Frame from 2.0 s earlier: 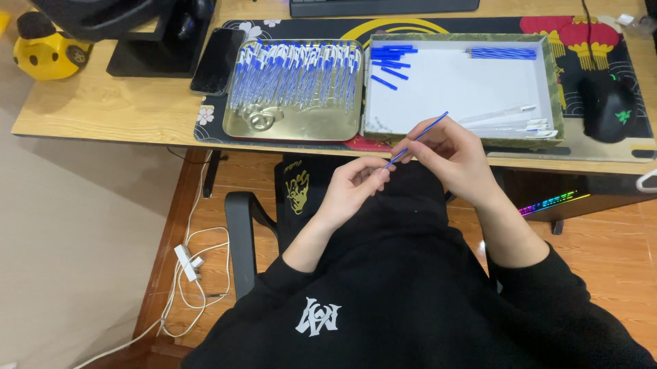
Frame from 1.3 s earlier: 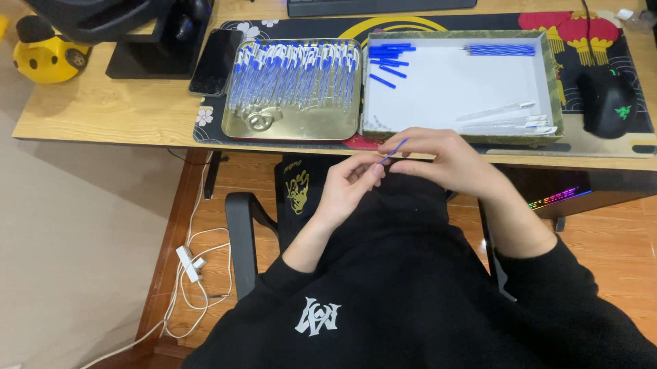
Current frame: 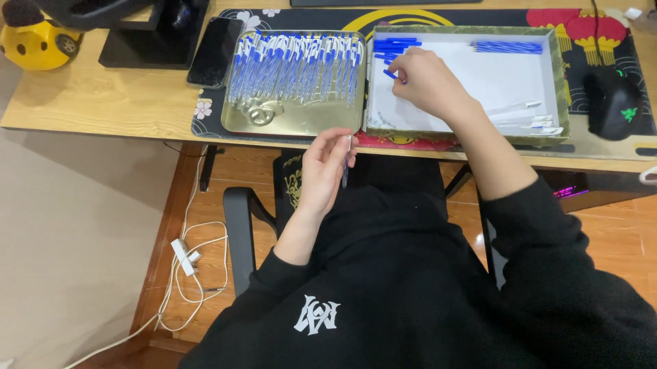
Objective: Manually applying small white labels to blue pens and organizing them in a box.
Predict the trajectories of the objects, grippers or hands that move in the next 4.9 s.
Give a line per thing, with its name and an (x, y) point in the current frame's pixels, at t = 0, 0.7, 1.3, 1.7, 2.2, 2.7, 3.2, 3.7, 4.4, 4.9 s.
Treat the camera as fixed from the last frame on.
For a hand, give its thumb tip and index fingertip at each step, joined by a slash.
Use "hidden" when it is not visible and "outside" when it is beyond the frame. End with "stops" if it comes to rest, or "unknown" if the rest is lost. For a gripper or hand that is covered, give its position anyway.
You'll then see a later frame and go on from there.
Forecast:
clear pen barrel with white clip: (347, 164) (367, 153) (370, 156) (368, 155) (370, 156) (374, 154) (374, 154) (373, 155) (378, 159) (385, 163)
blue pen plunger: (393, 76) (383, 140) (386, 146) (381, 145) (380, 150) (381, 149) hidden hidden (392, 149) (400, 155)
left hand: (347, 140)/(352, 131) (371, 152)/(373, 141) (375, 155)/(376, 144) (376, 153)/(376, 142) (377, 155)/(378, 143) (379, 158)/(380, 140) (376, 158)/(378, 143) (373, 157)/(375, 141) (385, 162)/(387, 145) (394, 167)/(397, 153)
right hand: (399, 82)/(390, 73) (379, 146)/(375, 130) (383, 149)/(373, 142) (389, 138)/(383, 131) (385, 145)/(380, 139) (383, 146)/(380, 145) (382, 150)/(380, 146) (382, 153)/(376, 153) (398, 143)/(398, 97) (405, 167)/(404, 95)

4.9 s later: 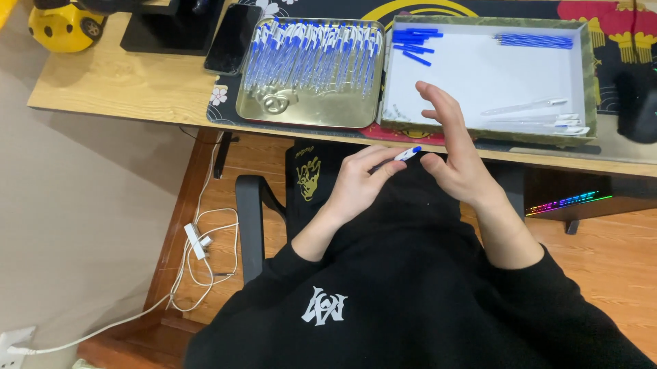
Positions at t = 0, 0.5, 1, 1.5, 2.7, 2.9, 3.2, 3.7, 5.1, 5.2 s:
clear pen barrel with white clip: (400, 158) (334, 109) (272, 51) hidden hidden hidden hidden hidden hidden hidden
blue pen plunger: (417, 150) (342, 93) hidden hidden hidden hidden hidden hidden hidden hidden
clear pen barrel with white clip: (525, 107) (530, 106) (535, 106) (540, 106) (352, 119) (355, 118) (362, 121) (366, 121) (376, 134) (377, 134)
left hand: (409, 162)/(413, 148) (335, 119)/(337, 96) (291, 42)/(287, 35) (303, 45)/(308, 37) (352, 132)/(362, 134) (354, 134)/(364, 128) (360, 137)/(368, 129) (364, 136)/(372, 130) (373, 142)/(374, 134) (374, 143)/(377, 131)
right hand: (421, 162)/(424, 88) (497, 112)/(485, 83) (530, 103)/(528, 97) (530, 99)/(526, 99) (392, 116)/(400, 116) (392, 116)/(403, 118) (397, 117)/(405, 114) (392, 120)/(393, 115) (409, 88)/(401, 89) (410, 89)/(402, 90)

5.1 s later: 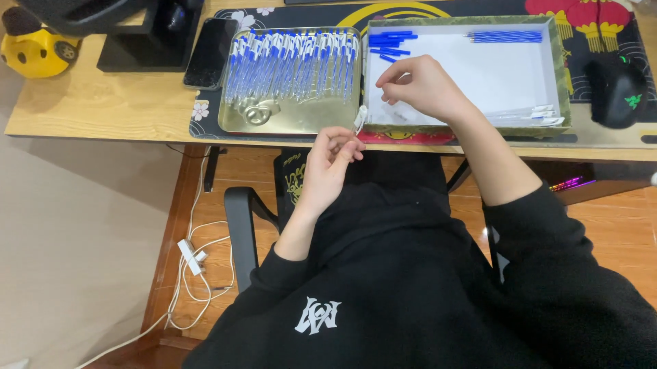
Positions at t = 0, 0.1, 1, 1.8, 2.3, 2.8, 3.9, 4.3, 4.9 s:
clear pen barrel with white clip: (354, 135) (356, 135) (355, 144) (356, 145) (353, 145) (355, 144) (357, 159) (367, 162) (360, 161)
thin blue ink refill: hidden hidden hidden hidden hidden hidden (438, 112) (421, 111) (412, 126)
left hand: (353, 143)/(354, 135) (354, 144)/(356, 132) (356, 145)/(364, 136) (361, 148)/(363, 136) (352, 143)/(359, 135) (355, 147)/(359, 137) (372, 153)/(376, 143) (384, 159)/(389, 148) (378, 157)/(382, 148)
right hand: (385, 88)/(377, 89) (385, 88)/(378, 90) (380, 92)/(371, 86) (366, 121)/(362, 111) (362, 130)/(357, 123) (485, 39)/(491, 35) (434, 97)/(433, 88) (401, 130)/(396, 118) (390, 143)/(386, 133)

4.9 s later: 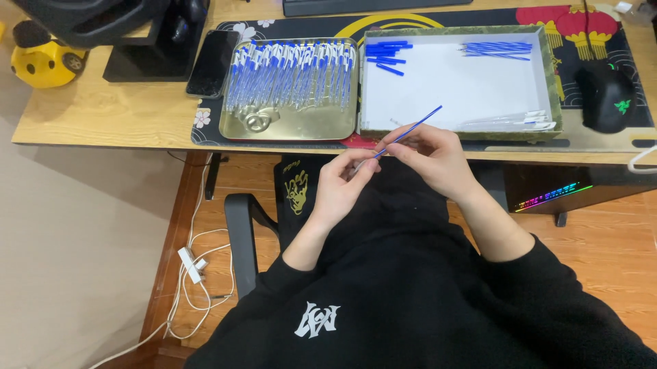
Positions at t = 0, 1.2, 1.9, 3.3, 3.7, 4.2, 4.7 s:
clear pen barrel with white clip: (358, 166) (351, 160) (354, 155) (350, 160) (355, 161) (367, 180) (370, 183)
blue pen plunger: (390, 70) (390, 69) (372, 137) (364, 148) (374, 148) (369, 144) (366, 149)
left hand: (376, 161)/(380, 153) (367, 156)/(371, 148) (369, 154)/(369, 143) (367, 154)/(361, 145) (371, 157)/(364, 145) (370, 157)/(372, 134) (366, 155)/(370, 145)
right hand: (387, 148)/(384, 138) (404, 70)/(394, 64) (369, 146)/(363, 133) (371, 143)/(363, 136) (376, 154)/(370, 143) (596, 61)/(608, 52) (591, 70)/(603, 57)

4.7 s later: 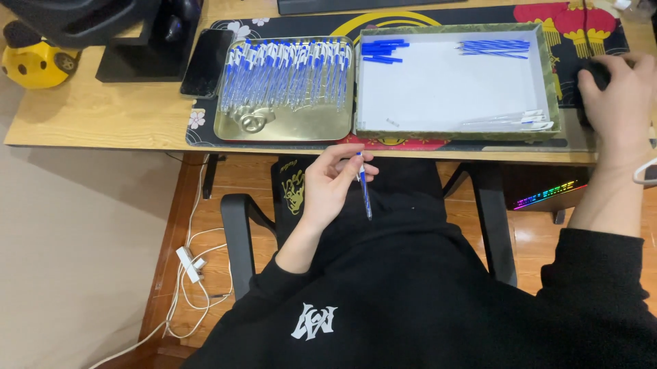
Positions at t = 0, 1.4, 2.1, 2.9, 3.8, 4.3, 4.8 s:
clear pen barrel with white clip: (364, 187) (347, 166) (356, 165) (358, 163) hidden hidden hidden
blue pen plunger: (359, 154) (332, 136) (341, 141) (346, 139) hidden hidden hidden
clear pen barrel with white clip: hidden hidden hidden hidden hidden (497, 122) (465, 87)
left hand: (360, 159)/(364, 148) (346, 153)/(338, 124) (363, 167)/(330, 120) (364, 166)/(345, 128) (298, 72)/(288, 61) (315, 126)/(320, 114) (335, 143)/(339, 129)
right hand: (587, 70)/(599, 57) (350, 185)/(352, 201) (360, 180)/(357, 193) (358, 177)/(359, 191) (473, 98)/(472, 96) (490, 113)/(485, 113) (454, 96)/(452, 79)

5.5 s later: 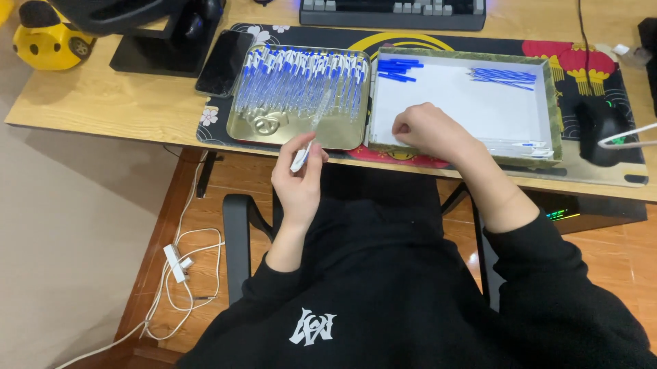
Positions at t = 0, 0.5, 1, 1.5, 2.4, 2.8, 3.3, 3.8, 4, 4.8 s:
clear pen barrel with white clip: (313, 128) (345, 165) (383, 177) (378, 172) (380, 171) (376, 171) (373, 175) (375, 181) (373, 180) (359, 171)
thin blue ink refill: hidden hidden hidden hidden hidden hidden (512, 71) (450, 137) (431, 149) hidden
left hand: (316, 145)/(315, 135) (359, 165)/(360, 145) (395, 181)/(393, 163) (388, 176)/(388, 158) (389, 175)/(391, 157) (387, 174)/(388, 156) (385, 176)/(386, 164) (397, 181)/(400, 169) (396, 180)/(399, 171) (377, 167)/(380, 158)
right hand: (399, 138)/(394, 135) (402, 119)/(394, 112) (394, 170)/(389, 160) (397, 172)/(391, 163) (497, 74)/(503, 84) (488, 79)/(501, 74) (519, 61)/(506, 60) (433, 147)/(432, 141) (419, 155)/(421, 146) (401, 113)/(396, 110)

